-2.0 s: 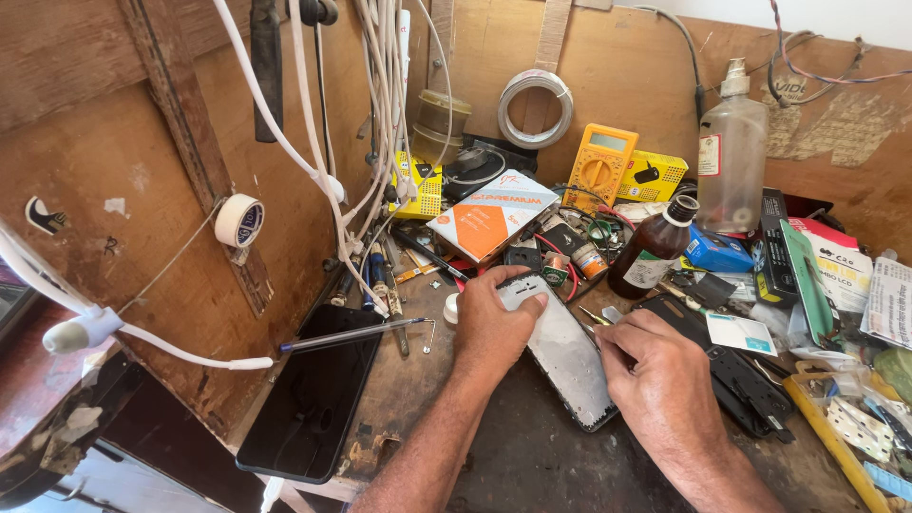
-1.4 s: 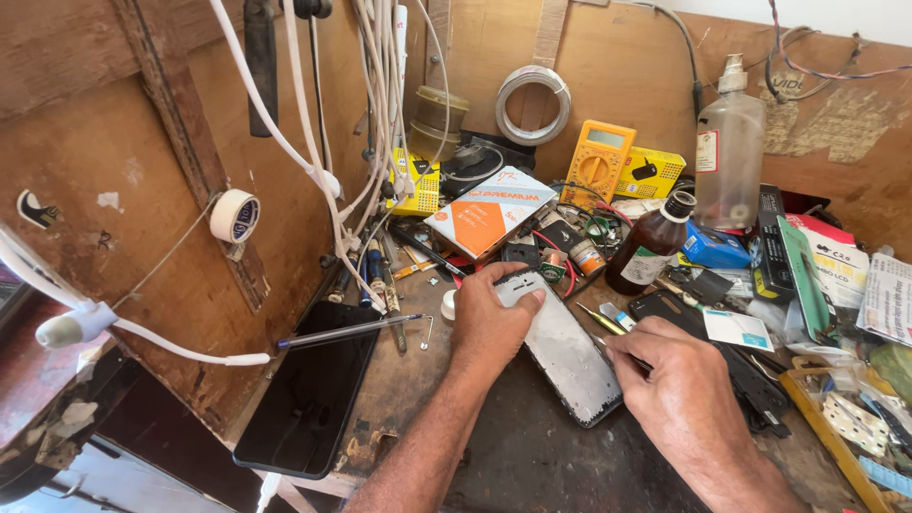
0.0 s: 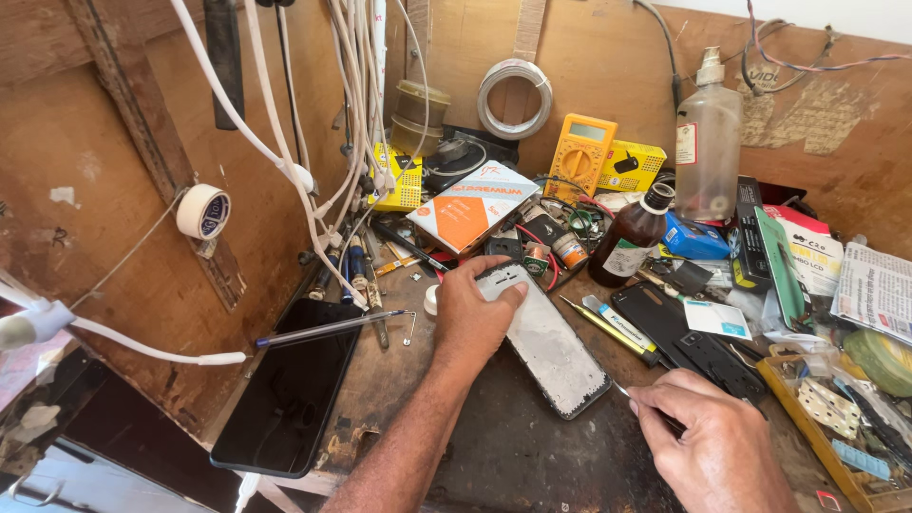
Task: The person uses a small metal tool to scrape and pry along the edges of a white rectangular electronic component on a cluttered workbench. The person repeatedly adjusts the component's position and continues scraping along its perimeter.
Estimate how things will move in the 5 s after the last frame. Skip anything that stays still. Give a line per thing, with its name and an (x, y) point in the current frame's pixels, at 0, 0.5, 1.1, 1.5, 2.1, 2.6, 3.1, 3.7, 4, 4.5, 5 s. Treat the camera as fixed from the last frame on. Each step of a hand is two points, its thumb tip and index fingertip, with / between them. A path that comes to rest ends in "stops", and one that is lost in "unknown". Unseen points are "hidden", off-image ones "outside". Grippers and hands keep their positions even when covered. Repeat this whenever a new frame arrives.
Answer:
small metal scraping tool: (624, 392) (623, 385) (615, 375) (592, 349) (586, 339) (595, 347) (591, 343) (577, 324) (582, 335) (581, 332) (572, 324)
right hand: (635, 406)/(636, 389) (635, 400)/(633, 387) (626, 391)/(624, 377) (609, 368)/(604, 354) (598, 351)/(594, 337) (607, 363)/(606, 348) (604, 359)/(600, 343) (590, 333)/(590, 321) (598, 354)/(595, 340) (593, 349)/(588, 332) (586, 343)/(582, 327)

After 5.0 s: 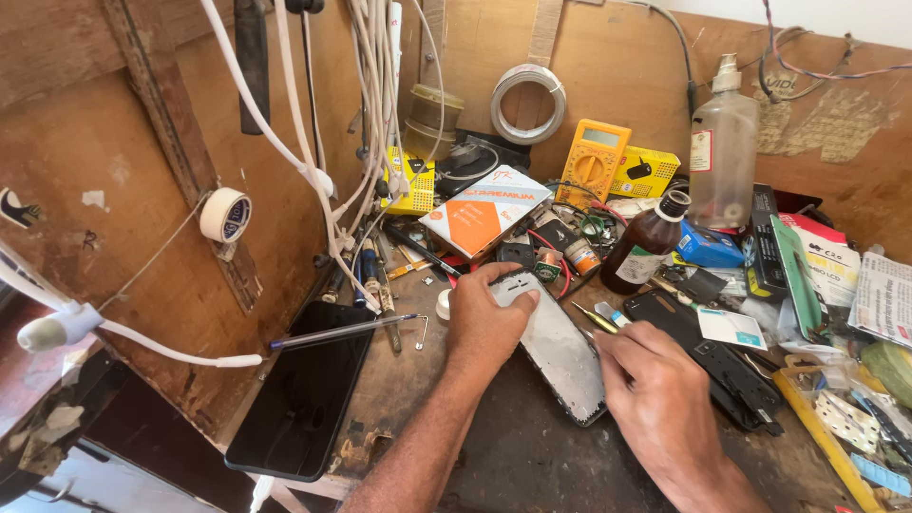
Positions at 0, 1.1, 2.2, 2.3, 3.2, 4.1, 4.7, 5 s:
small metal scraping tool: (590, 335) (591, 326) (580, 315) (580, 314) (567, 300) (561, 291) (549, 277) (548, 273)
right hand: (604, 354)/(600, 338) (601, 340)/(596, 327) (589, 330)/(588, 317) (588, 328)/(587, 316) (574, 314)/(572, 302) (570, 305)/(566, 291) (558, 288)/(556, 276) (557, 287)/(556, 274)

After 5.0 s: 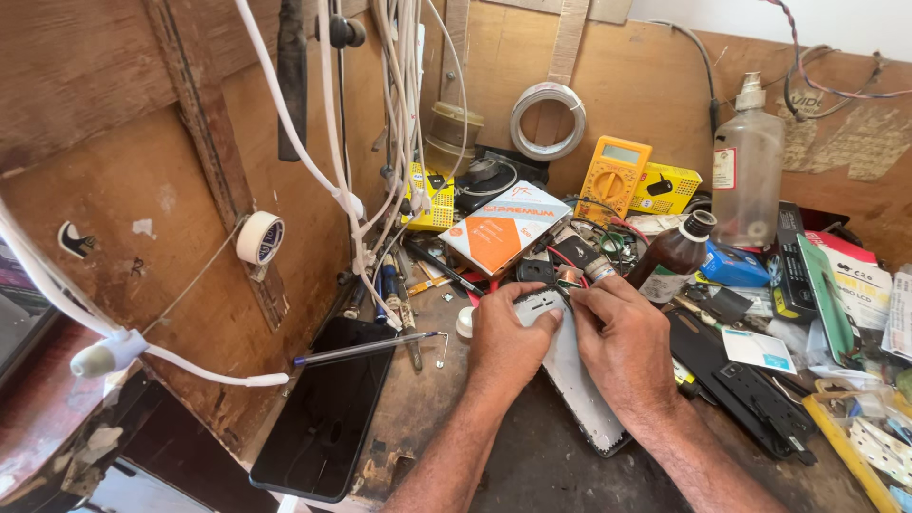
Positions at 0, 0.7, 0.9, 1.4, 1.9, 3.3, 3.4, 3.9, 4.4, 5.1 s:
small metal scraping tool: (567, 292) (553, 293) (550, 294) (546, 296) (557, 295) (550, 296) (553, 295) (555, 296) (551, 297) (558, 293)
right hand: (576, 307)/(574, 294) (566, 310)/(560, 293) (567, 314)/(559, 295) (565, 315)/(554, 294) (576, 314)/(566, 296) stops

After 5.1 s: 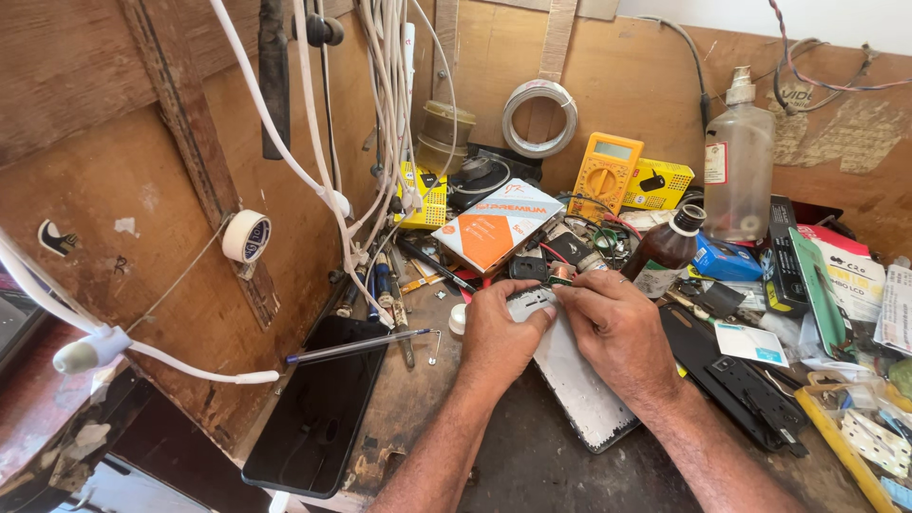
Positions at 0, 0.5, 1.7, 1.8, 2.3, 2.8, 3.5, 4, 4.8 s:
small metal scraping tool: (550, 288) (552, 288) (561, 285) (561, 286) (566, 295) (573, 302) (550, 293) (560, 290) (550, 293)
right hand: (568, 305)/(558, 289) (568, 306)/(560, 289) (572, 300)/(567, 286) (572, 302)/(566, 286) (579, 309)/(576, 297) (583, 315)/(580, 302) (567, 305)/(559, 290) (574, 307)/(568, 293) (569, 309)/(561, 293)

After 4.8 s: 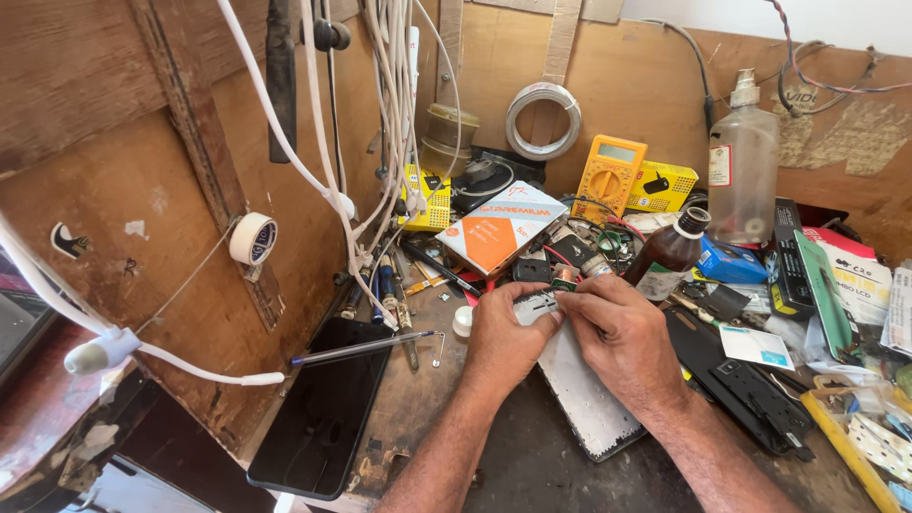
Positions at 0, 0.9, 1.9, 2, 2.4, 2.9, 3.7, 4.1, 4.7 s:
small metal scraping tool: (553, 295) (552, 295) (533, 299) (535, 299) (532, 298) (533, 297) (536, 296) (553, 292) (568, 292)
left hand: (558, 313)/(548, 290) (558, 316)/(548, 290) (551, 315)/(545, 289) (552, 315)/(545, 289) (555, 315)/(532, 276) (553, 314)/(529, 275) (553, 314)/(532, 277) (560, 316)/(534, 279) (558, 315)/(544, 289)
right hand: (572, 312)/(563, 296) (572, 311)/(562, 294) (564, 317)/(545, 298) (563, 318)/(543, 298) (558, 315)/(543, 296) (562, 318)/(541, 297) (560, 313)/(546, 294) (572, 309)/(562, 293) (585, 308)/(576, 295)

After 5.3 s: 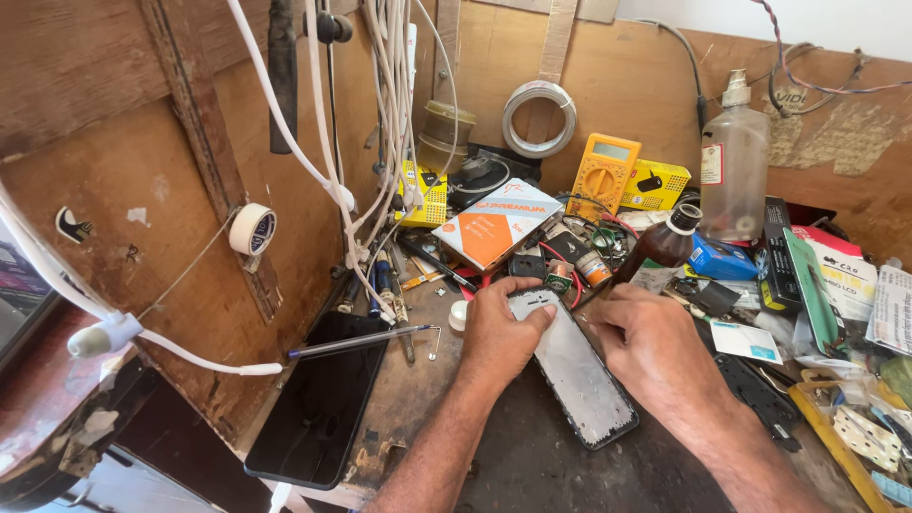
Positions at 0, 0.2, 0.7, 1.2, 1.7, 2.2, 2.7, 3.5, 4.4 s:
white phone display frame with black edges: (571, 365) (572, 365) (573, 365) (571, 366) (570, 366) (569, 359) (548, 340) (543, 322) (538, 359)
small metal scraping tool: (580, 312) (595, 333) (617, 371) (635, 401) (646, 419) (653, 417) (662, 384) (657, 383) (644, 369)
left hand: (551, 308)/(539, 286) (552, 309)/(540, 285) (552, 309)/(538, 286) (551, 310)/(538, 287) (552, 309)/(538, 285) (549, 303)/(538, 277) (528, 293)/(500, 266) (507, 294)/(481, 280) (509, 318)/(486, 299)
right hand: (594, 328)/(587, 316) (609, 345)/(607, 336) (625, 383)/(624, 368) (648, 419)/(646, 402) (668, 439)/(661, 429) (670, 427)/(663, 412) (669, 402)/(670, 386) (669, 402)/(673, 383) (635, 378)/(647, 372)

